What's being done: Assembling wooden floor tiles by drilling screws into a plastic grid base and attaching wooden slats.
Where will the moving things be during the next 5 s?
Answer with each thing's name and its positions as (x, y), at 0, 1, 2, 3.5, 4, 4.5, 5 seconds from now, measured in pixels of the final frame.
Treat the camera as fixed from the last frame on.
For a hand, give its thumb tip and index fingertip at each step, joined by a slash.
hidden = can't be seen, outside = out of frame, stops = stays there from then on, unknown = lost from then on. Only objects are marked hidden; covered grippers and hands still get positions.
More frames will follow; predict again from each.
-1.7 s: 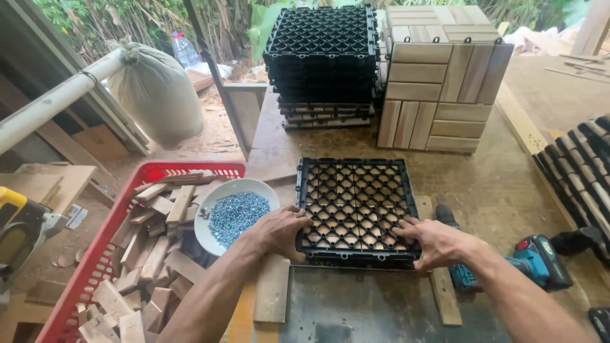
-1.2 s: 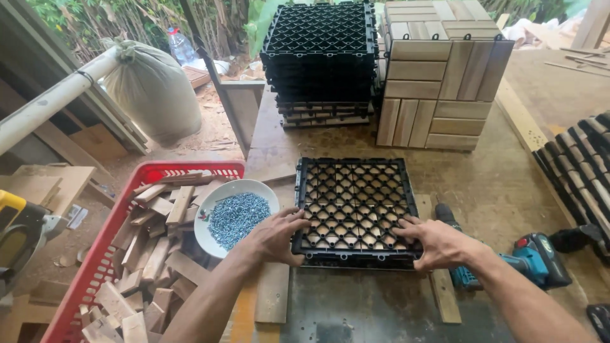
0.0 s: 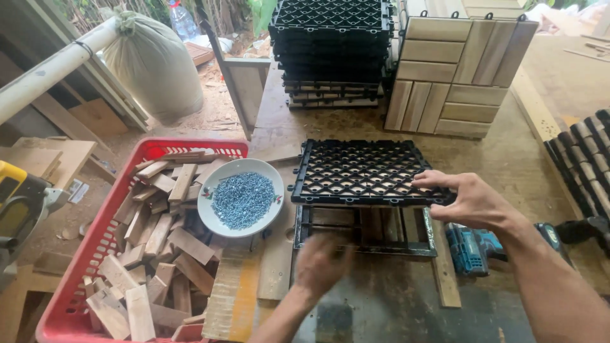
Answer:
wooden deck tile with black plastic grid base: (367, 173) (376, 111) (406, 109) (387, 199) (387, 207) (385, 214) (373, 215)
left hand: (355, 248)/(344, 241) (320, 112)/(303, 94) (334, 132)/(319, 132) (298, 223)/(311, 212) (302, 232)/(311, 226) (300, 229)/(313, 221) (304, 237)/(309, 215)
right hand: (435, 213)/(413, 183) (414, 127)/(426, 113) (458, 143)/(465, 137) (489, 256)/(460, 225) (483, 258)/(446, 222) (492, 259)/(449, 224) (467, 259)/(431, 233)

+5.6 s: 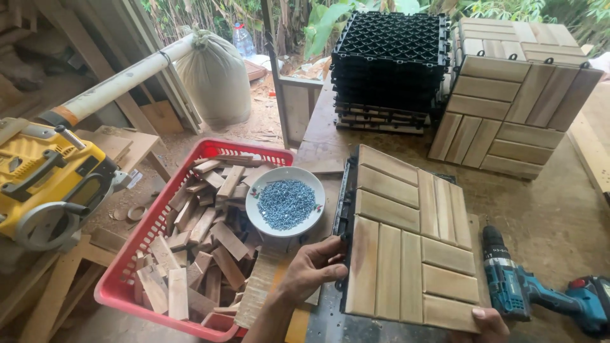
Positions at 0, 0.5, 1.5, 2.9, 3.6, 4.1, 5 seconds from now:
wooden deck tile with black plastic grid base: (415, 238) (423, 234) (413, 236) (425, 221) (414, 224) (418, 203) (443, 221)
left hand: (343, 272)/(360, 247) (335, 266)/(347, 238) (339, 251)/(326, 208) (338, 245)/(333, 216) (337, 250)/(327, 205) (330, 215)/(329, 189) (353, 218)/(359, 192)
right hand: (480, 300)/(452, 275) (496, 305)/(478, 268) (470, 318)/(475, 279) (551, 264)/(497, 229) (485, 283)/(470, 251) (503, 279)/(495, 245) (557, 258)/(517, 233)

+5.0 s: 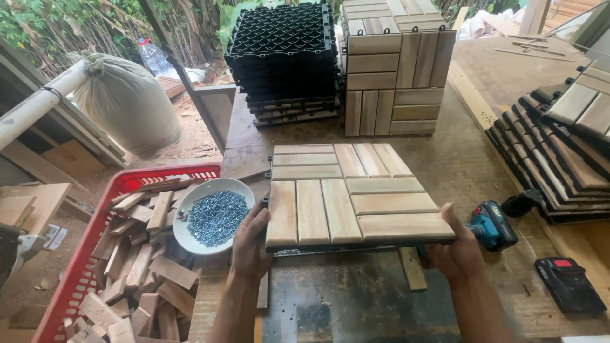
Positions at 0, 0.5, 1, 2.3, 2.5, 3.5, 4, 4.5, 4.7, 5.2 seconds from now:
wooden deck tile with black plastic grid base: (351, 193) (449, 180) outside outside outside hidden hidden hidden hidden hidden
bunch of short wooden slats: hidden hidden hidden hidden hidden (158, 196) (166, 205) (163, 242) (132, 285) (123, 297)
short brown wooden slat: hidden hidden hidden hidden hidden (159, 205) (159, 205) (196, 208) (195, 212) (128, 253)
left hand: (267, 215)/(273, 188) (354, 194)/(351, 161) (558, 96)/(543, 77) (390, 236)/(389, 219) (342, 257)/(341, 240) (168, 218)/(171, 206) (181, 225)/(188, 201) (166, 279)/(156, 263) (141, 293)/(128, 285) (119, 296)/(125, 292)
right hand: (443, 199)/(414, 186) (540, 250)/(521, 217) outside (476, 241)/(477, 224) (412, 245)/(406, 229) (194, 276)/(186, 267) (182, 266)/(183, 234) (193, 246)/(206, 226) (193, 237)/(203, 228) (152, 252)/(128, 265)

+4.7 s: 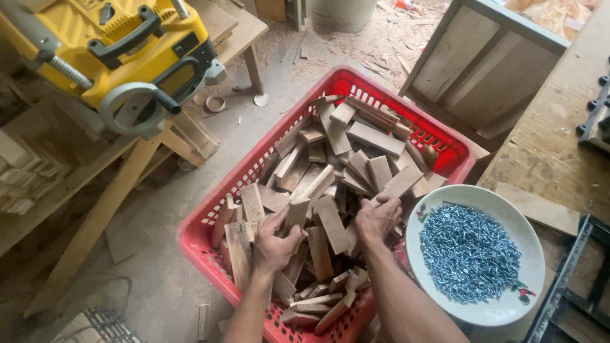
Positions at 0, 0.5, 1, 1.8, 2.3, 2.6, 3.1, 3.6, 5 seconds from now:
bunch of short wooden slats: (295, 217) (281, 222) (277, 214) (297, 223) (304, 221) (294, 236) (298, 246) (297, 251) (285, 244)
short brown wooden slat: (398, 186) (332, 207) (293, 316) (210, 316) stops
short pale wooden slat: (332, 224) (332, 224) (332, 224) (329, 212) (326, 215) (315, 226) (355, 240) (335, 244) (339, 250)
left hand: (298, 231)/(288, 209) (278, 218)/(282, 212) (279, 214)/(282, 205) (294, 229)/(280, 204) (305, 231)/(285, 201) (290, 231)/(290, 204) (288, 237)/(286, 220) (297, 233)/(291, 212) (294, 239)/(301, 224)
right hand: (365, 201)/(382, 200) (360, 233)/(322, 220) outside/(290, 327) (324, 235)/(338, 215) (321, 223)/(316, 204) (296, 228)/(300, 211) (365, 218)/(342, 213) (307, 263)/(327, 236) (321, 254)/(328, 224)

